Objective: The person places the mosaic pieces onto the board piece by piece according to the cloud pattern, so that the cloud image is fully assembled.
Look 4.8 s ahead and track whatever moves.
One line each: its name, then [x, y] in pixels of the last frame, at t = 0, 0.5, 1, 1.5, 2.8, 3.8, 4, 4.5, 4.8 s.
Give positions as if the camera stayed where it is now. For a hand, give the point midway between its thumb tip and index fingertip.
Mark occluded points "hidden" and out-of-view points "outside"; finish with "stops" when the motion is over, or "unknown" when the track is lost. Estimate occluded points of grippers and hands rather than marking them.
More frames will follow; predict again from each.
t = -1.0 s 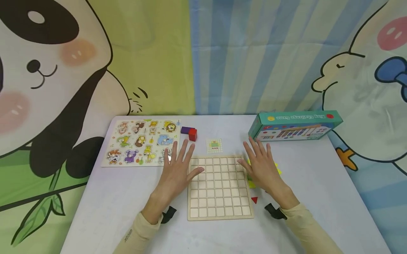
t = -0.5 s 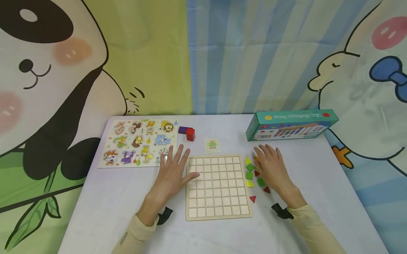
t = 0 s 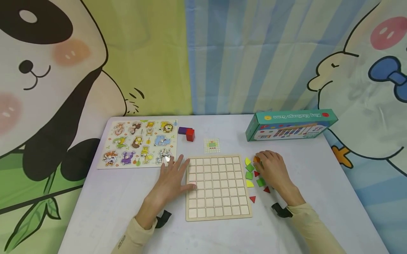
orange square tile: [257, 159] [256, 160] [256, 159] [233, 160] [213, 169] stops
left hand: [190, 174] [192, 186] [191, 189] stops
right hand: [255, 161] [254, 162] [251, 161] [230, 162] [211, 171] [213, 172] [213, 172] [232, 168] [251, 162]

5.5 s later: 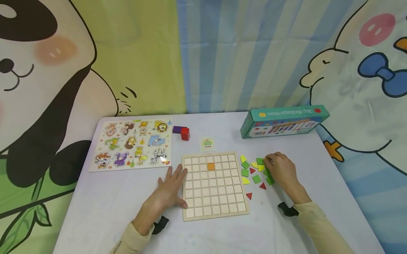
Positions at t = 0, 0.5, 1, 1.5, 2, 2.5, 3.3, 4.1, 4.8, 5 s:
yellow quarter-circle tile: [267, 160] [267, 160] [267, 159] [267, 158] [267, 157] [246, 154] [218, 165] stops
right hand: [264, 161] [265, 162] [266, 161] [267, 160] [266, 160] [245, 156] [217, 167] [216, 169] [232, 167] [245, 164]

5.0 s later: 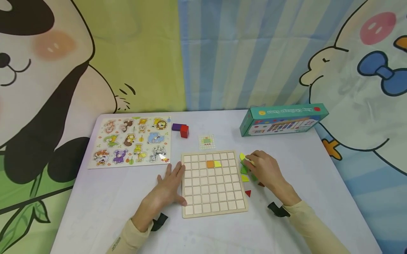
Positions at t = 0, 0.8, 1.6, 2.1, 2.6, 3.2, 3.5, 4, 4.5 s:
yellow quarter-circle tile: hidden [261, 165] [261, 163] [236, 164] [227, 168] stops
right hand: [244, 162] [260, 168] [259, 165] [234, 165] [225, 171] [223, 172] [223, 172] [225, 178] [253, 167]

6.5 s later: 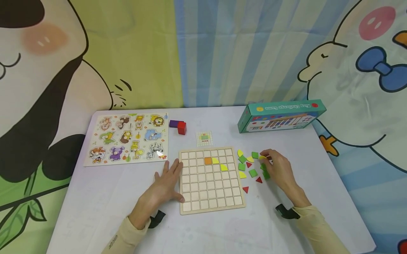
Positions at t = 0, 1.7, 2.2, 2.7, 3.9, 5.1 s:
yellow quarter-circle tile: [263, 157] [224, 176] stops
green square tile: [255, 155] [255, 155] [255, 155] [255, 155] [254, 155] [217, 166]
right hand: [260, 158] [224, 178] [228, 172] [252, 157] [253, 157] [215, 170]

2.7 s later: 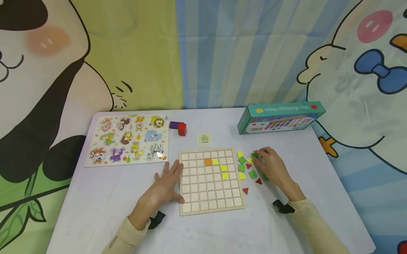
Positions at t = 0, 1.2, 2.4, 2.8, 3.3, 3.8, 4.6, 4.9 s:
green square tile: [254, 156] [254, 156] [217, 167] stops
right hand: [252, 158] [253, 158] [215, 170] [215, 172] [214, 172] [215, 173] [258, 166] [263, 171]

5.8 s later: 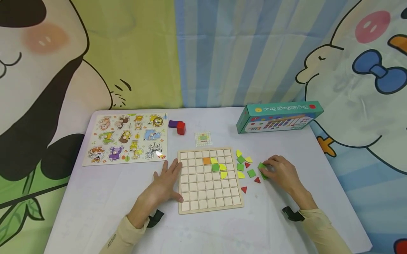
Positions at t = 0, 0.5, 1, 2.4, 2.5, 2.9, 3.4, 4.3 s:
green square tile: [261, 166] [244, 163] [222, 168] [216, 175] stops
right hand: [262, 169] [243, 165] [221, 172] [214, 178] [214, 178] [213, 179] [217, 180] [240, 162]

